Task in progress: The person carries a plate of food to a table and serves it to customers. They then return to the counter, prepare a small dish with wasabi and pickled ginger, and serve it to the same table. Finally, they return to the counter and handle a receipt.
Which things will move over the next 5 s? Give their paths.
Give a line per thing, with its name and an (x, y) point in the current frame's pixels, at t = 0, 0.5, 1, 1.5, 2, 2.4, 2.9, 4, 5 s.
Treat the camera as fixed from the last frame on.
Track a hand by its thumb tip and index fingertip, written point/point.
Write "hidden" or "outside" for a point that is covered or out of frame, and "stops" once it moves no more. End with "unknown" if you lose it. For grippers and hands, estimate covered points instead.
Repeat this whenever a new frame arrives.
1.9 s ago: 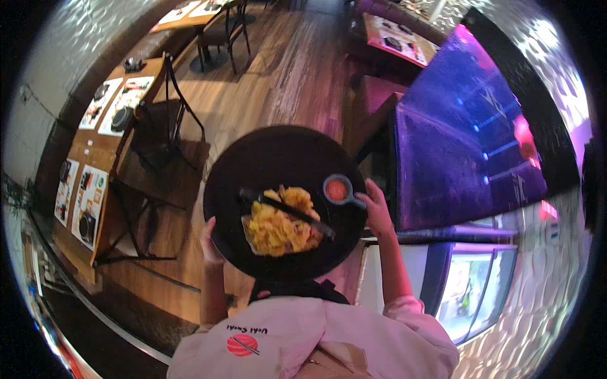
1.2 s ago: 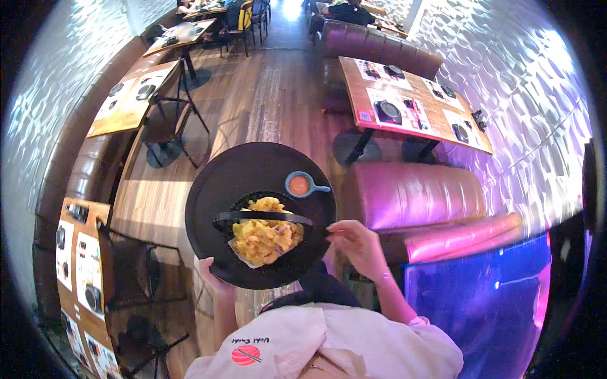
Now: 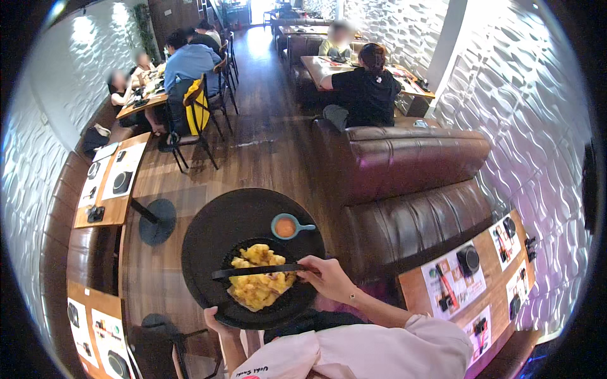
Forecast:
round black serving tray: (252, 259) (243, 124) (257, 81) (260, 57) (276, 45) (290, 41) (300, 45) (306, 49) (292, 45)
black basket of fried food: (259, 275) (242, 124) (255, 78) (292, 47) (329, 69) (335, 73) (335, 66) stops
blue sauce cup with handle: (285, 226) (271, 112) (277, 76) (275, 58) (287, 44) (301, 46) (314, 53) (326, 33) (349, 75)
left hand: (214, 309)/(216, 291) (202, 141)/(208, 140) (228, 87)/(234, 88) (238, 56)/(242, 59) (256, 42)/(260, 44) (271, 33)/(274, 37) (280, 33)/(282, 38) (286, 39)/(290, 43) (276, 28)/(277, 33)
right hand: (300, 272)/(299, 265) (270, 117)/(270, 115) (274, 70)/(275, 69) (303, 48)/(305, 47) (331, 75)/(332, 76) (335, 81)/(336, 82) (332, 70)/(340, 71) (329, 36)/(330, 35) (352, 81)/(354, 81)

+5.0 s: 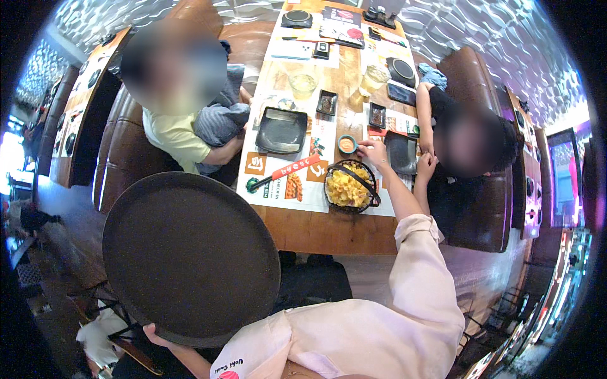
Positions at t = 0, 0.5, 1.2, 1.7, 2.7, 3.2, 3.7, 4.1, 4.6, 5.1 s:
round black serving tray: (191, 259) (282, 249) (466, 291) (508, 282) (545, 254) (552, 244) (553, 233) (558, 228) stops
left hand: (146, 322)/(148, 303) (201, 289)/(214, 262) (476, 273)/(473, 264) (513, 276)/(513, 272) (550, 247)/(548, 245) (555, 239)/(554, 237) (557, 227)/(556, 224) (562, 223)/(560, 220) (565, 221)/(564, 219) (565, 225)/(563, 224)
right hand: (360, 147)/(358, 143) (409, 204)/(408, 195) (459, 322)/(459, 315) (424, 330)/(422, 328) (497, 289)/(495, 293) (522, 279)/(521, 279) (526, 269)/(525, 269) (536, 264)/(535, 265) (551, 251)/(551, 250) (555, 250)/(555, 249)

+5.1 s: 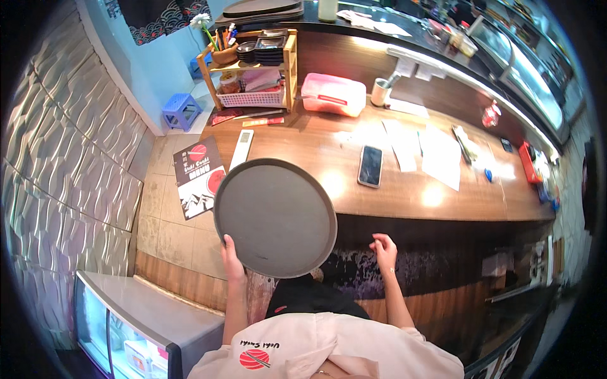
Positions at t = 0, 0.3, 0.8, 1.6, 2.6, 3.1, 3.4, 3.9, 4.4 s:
round black serving tray: (275, 218) (294, 178) (302, 160) stops
small round black dish: (247, 47) (247, 47) (247, 47) hidden (295, 143) (303, 159) (307, 154) stops
wasabi piping bag: (466, 144) (466, 144) (466, 144) (466, 144) (473, 158) (480, 137) (439, 124) (330, 133) (309, 147)
left hand: (223, 233)/(230, 224) (253, 195)/(252, 192) (253, 161)/(249, 164) (227, 58)/(230, 52) (288, 154)/(287, 149) (297, 176)/(300, 170) (303, 170)/(308, 162) (330, 135)/(341, 135) (319, 159)/(328, 156)
right hand: (376, 239)/(373, 236) (350, 167)/(346, 164) (351, 121)/(348, 119) (409, 163)/(407, 160) (485, 162)/(486, 165) (496, 139)/(496, 135) (459, 118)/(454, 109) (333, 151)/(341, 144) (310, 176)/(311, 167)

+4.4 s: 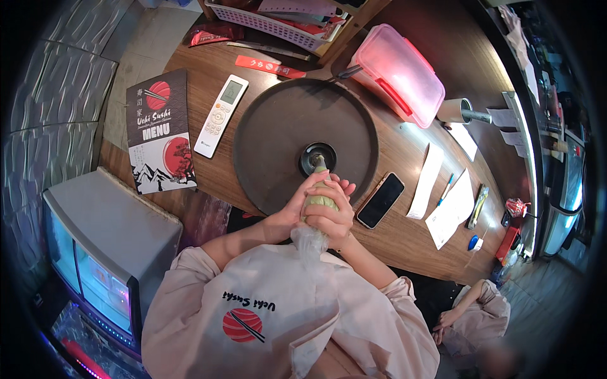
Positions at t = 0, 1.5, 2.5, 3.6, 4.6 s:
wasabi piping bag: (320, 199) (313, 172) (340, 178) (388, 185) (479, 218)
left hand: (327, 181)/(340, 187) (320, 166)/(321, 176) (266, 155)/(279, 181) (223, 143)/(232, 158) (228, 142)/(240, 143)
right hand: (300, 230)/(308, 219) (307, 212)/(315, 198) (324, 201)/(336, 203) (404, 178)/(396, 178) (477, 207)/(475, 203)

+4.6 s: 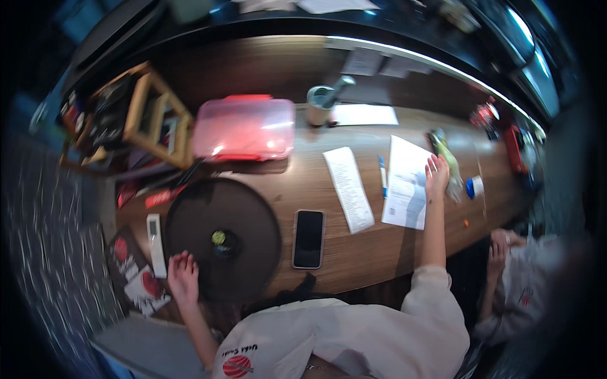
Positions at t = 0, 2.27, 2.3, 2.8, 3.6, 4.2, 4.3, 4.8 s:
pair of black chopsticks: (191, 171) (218, 134) (220, 131) (249, 119) (217, 136) (239, 118) (244, 118) (261, 113)
left hand: (170, 261)/(176, 258) (188, 251)/(193, 249) (188, 251)/(193, 249) (228, 261)/(211, 226) (230, 260)/(220, 227) (233, 259)/(223, 224) stops
right hand: (439, 158)/(437, 155) (234, 125)/(229, 127) (236, 119)/(231, 122) (269, 107)/(263, 109) (232, 145)/(226, 143) (258, 106)/(249, 110) (266, 108)/(258, 110) (290, 106)/(286, 105)

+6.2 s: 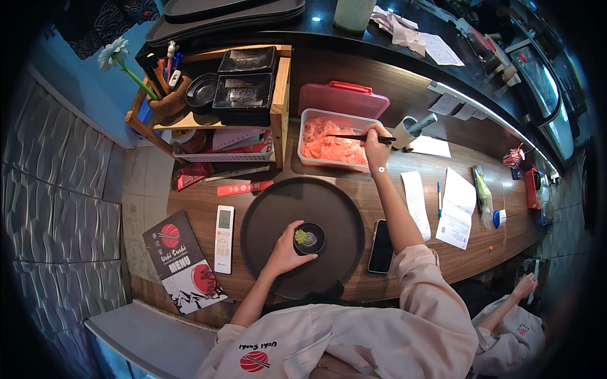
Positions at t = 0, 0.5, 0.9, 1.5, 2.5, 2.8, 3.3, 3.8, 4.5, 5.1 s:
small round black dish: (308, 238) (308, 189) (317, 155) (335, 136) (341, 140) (339, 138) (342, 139) (343, 141) (317, 171) (274, 233)
pair of black chopsticks: (361, 137) (379, 135) (385, 135) (389, 131) (410, 119) (383, 164) (377, 166) (385, 174) (357, 129) (338, 132)
portion of pink pickled ginger: hidden (336, 129) (343, 126) (343, 134) (348, 142) (346, 140) (350, 140) (349, 142) (321, 172) (278, 231)
left hand: (315, 256)/(301, 221) (318, 207)/(298, 170) (328, 172)/(308, 139) (343, 154)/(324, 117) (348, 160)/(333, 123) (346, 158)/(331, 122) (351, 157)/(334, 122) (354, 158)/(332, 124) (327, 187)/(303, 155) (290, 248)/(260, 217)
right hand: (371, 131)/(363, 134) (390, 131)/(387, 130) (397, 132)/(394, 131) (404, 123)/(402, 124) (418, 108)/(409, 108) (389, 171)/(384, 166) (383, 174)/(378, 166) (395, 181)/(390, 176) (355, 138)/(361, 136) (353, 96)/(353, 92)

